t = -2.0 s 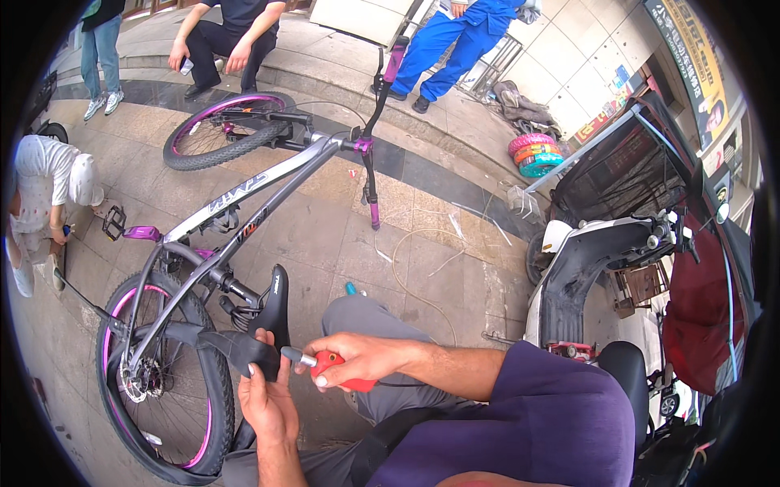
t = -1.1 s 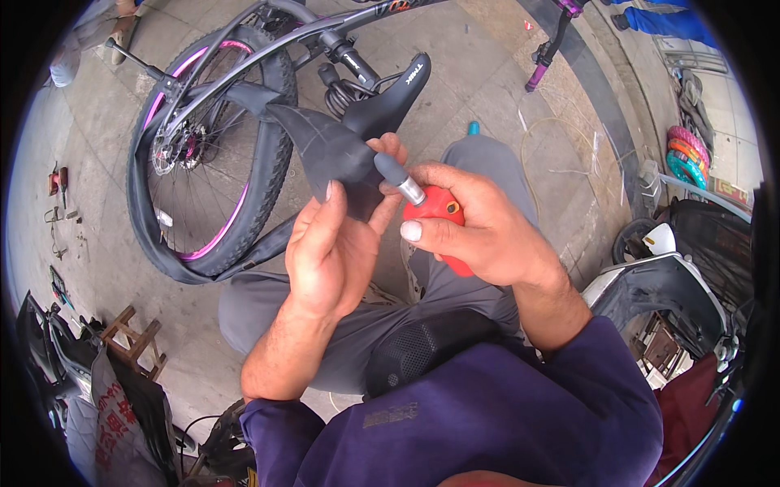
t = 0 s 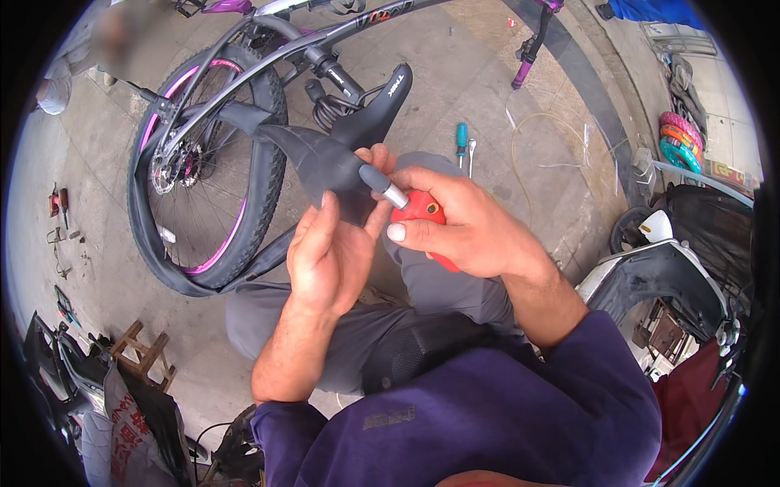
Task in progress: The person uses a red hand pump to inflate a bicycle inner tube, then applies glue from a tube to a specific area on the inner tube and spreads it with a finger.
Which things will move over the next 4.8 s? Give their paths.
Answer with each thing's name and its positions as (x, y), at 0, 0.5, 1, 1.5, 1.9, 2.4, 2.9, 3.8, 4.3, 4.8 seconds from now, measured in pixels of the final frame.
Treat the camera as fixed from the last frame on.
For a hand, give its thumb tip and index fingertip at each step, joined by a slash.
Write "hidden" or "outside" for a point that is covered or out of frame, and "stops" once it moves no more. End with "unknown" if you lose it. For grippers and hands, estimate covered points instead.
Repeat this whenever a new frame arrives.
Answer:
red handheld grinding tool: (419, 212) (420, 196) (419, 192) (394, 181) (392, 183) (400, 188) (419, 189) (424, 188) (408, 201) (410, 186)
black bicycle inner tube: (333, 169) (338, 151) (333, 151) (320, 141) (320, 148) (320, 148) (325, 146) (324, 153) stops
left hand: (322, 190)/(364, 152) (338, 168)/(369, 141) (328, 171)/(359, 141) (319, 160)/(352, 136) (315, 165)/(350, 137) (314, 168)/(347, 141) (329, 161)/(366, 132) (318, 163)/(343, 131) (330, 179)/(353, 142) (316, 172)/(349, 135)
right hand: (398, 236)/(392, 200) (409, 225)/(392, 188) (411, 220)/(386, 186) (387, 208)/(377, 174) (381, 207)/(381, 181) (389, 214)/(379, 182) (398, 198)/(377, 172) (409, 211)/(399, 178) (390, 220)/(390, 180) (393, 211)/(384, 174)

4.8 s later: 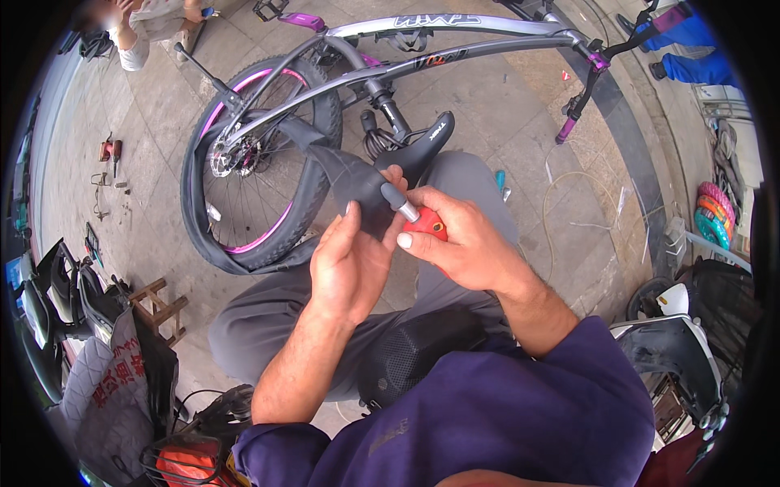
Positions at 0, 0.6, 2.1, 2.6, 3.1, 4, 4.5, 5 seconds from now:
left hand: (350, 200)/(384, 173) (340, 200)/(379, 173) (358, 200)/(377, 180) (349, 192)/(377, 179) (345, 195)/(381, 176) stops
right hand: (404, 242)/(406, 209) (399, 242)/(399, 215) (403, 256)/(409, 227) (395, 248)/(405, 222) (399, 231)/(411, 212) stops

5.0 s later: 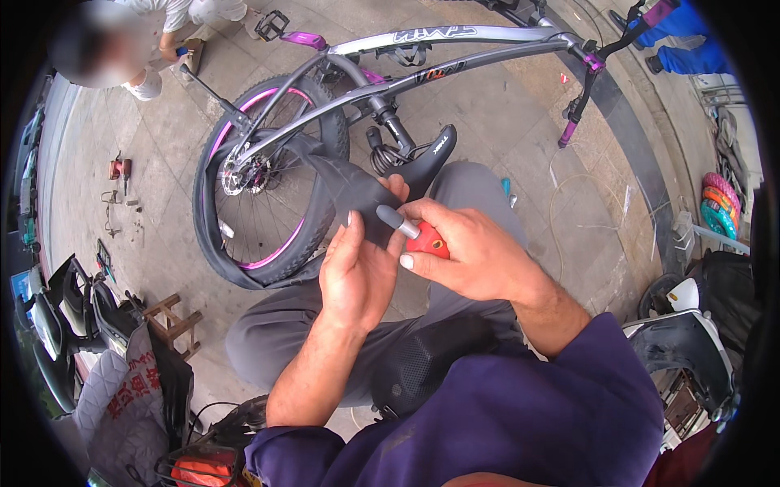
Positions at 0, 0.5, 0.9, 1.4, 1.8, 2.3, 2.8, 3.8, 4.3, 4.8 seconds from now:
red handheld grinding tool: (427, 241) (416, 236) (422, 238) (419, 231) (426, 229) (425, 225) (434, 232) (421, 224) (436, 236) (432, 237)
right hand: (410, 260)/(413, 224) (403, 256)/(403, 214) (409, 256)/(409, 218) (401, 248)/(401, 218) (405, 246)/(405, 223) (402, 242)/(400, 225) (416, 249)/(413, 238) (399, 239)/(404, 232) (406, 235)/(393, 233) (404, 234)/(382, 230)

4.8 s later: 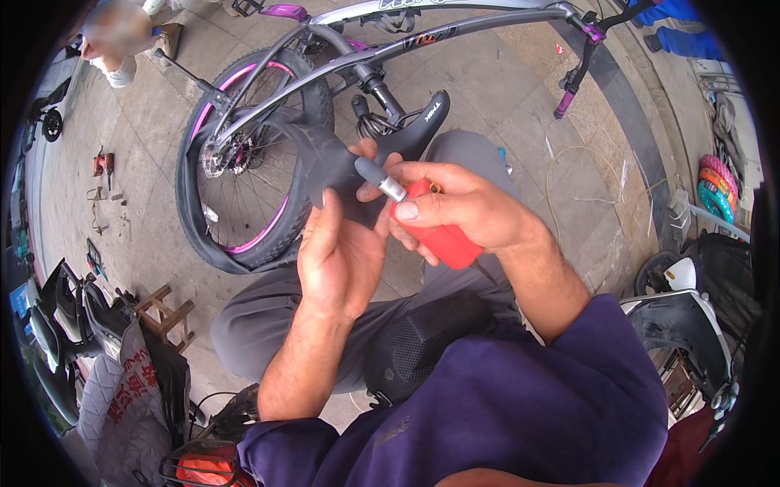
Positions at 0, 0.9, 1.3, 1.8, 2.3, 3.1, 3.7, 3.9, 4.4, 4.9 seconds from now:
red handheld grinding tool: (428, 211) (414, 201) (416, 200) (413, 194) (403, 203) (406, 204) (420, 208) (426, 213) (426, 208) (419, 206)
left hand: (319, 190)/(355, 147) (329, 189)/(349, 144) (333, 190)/(349, 147) (313, 187)/(348, 141) (302, 182)/(349, 137) (299, 180)/(351, 137) (318, 183)/(357, 142) (335, 185)/(372, 148) (328, 187)/(368, 147) (337, 188)/(366, 142)
right hand: (396, 207)/(371, 204) (383, 207)/(383, 211) (384, 199)/(381, 207) (378, 201)/(384, 208) (377, 221)/(383, 200) (388, 228)/(397, 208) (398, 229)/(407, 216) (404, 233)/(415, 216) (405, 228)/(403, 207) (400, 230)/(400, 205)

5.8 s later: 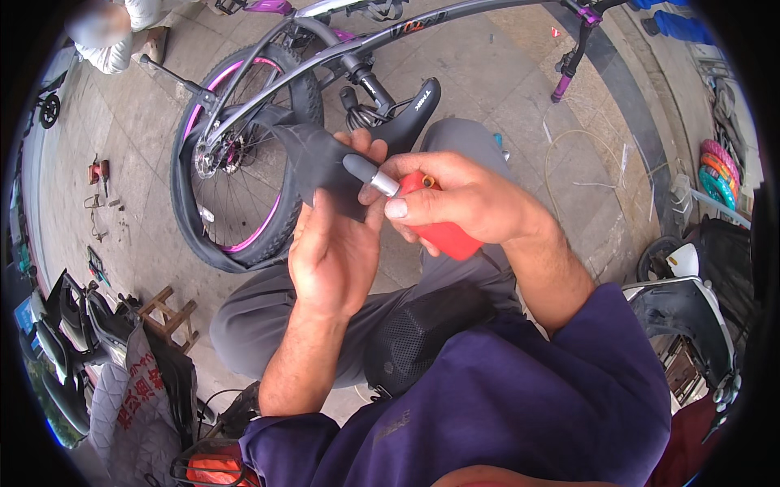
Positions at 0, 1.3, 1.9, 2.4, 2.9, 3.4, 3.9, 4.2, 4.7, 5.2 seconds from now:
red handheld grinding tool: (422, 202) (412, 195) (425, 210) (451, 208) (444, 197) (440, 197) (417, 203) (422, 195) (412, 199) (411, 198)
black bicycle inner tube: (324, 164) (316, 155) (319, 159) (333, 150) (338, 142) (339, 145) (328, 166) (330, 164) (323, 164) (320, 169)
left hand: (312, 191)/(341, 137) (323, 195)/(345, 141) (312, 186)/(339, 135) (332, 163)/(361, 126) (342, 155)/(370, 117) (341, 157)/(373, 123) (317, 181)/(349, 137) (321, 183)/(349, 136) (314, 188)/(346, 137) (316, 195)/(342, 140)
right hand: (386, 207)/(387, 216) (387, 177)/(358, 199) (411, 183)/(374, 202) (438, 206)/(406, 183) (421, 192)/(402, 164) (410, 197)/(399, 170) (397, 220)/(401, 188) (394, 213)/(393, 188) (389, 218)/(398, 196) (384, 223)/(390, 194)

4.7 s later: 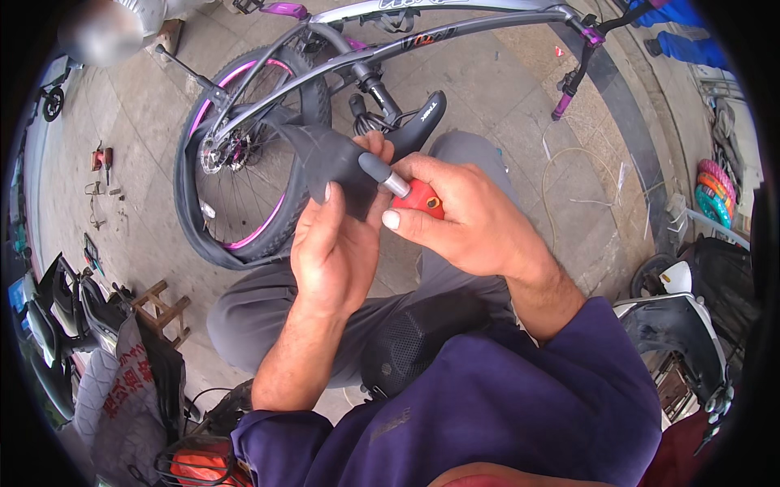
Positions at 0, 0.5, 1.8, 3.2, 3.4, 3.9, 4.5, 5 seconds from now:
left hand: (327, 184)/(358, 139) (329, 190)/(354, 142) (298, 179)/(346, 136) (317, 191)/(357, 145) (321, 191)/(360, 145) (324, 192)/(355, 140) (327, 201)/(358, 143) (325, 210)/(356, 145)
right hand: (395, 217)/(404, 198) (390, 221)/(397, 195) (395, 225)/(393, 191) (396, 225)/(398, 196) (395, 223)/(400, 197) (397, 212)/(410, 189) (389, 210)/(391, 185) (385, 209)/(383, 191)

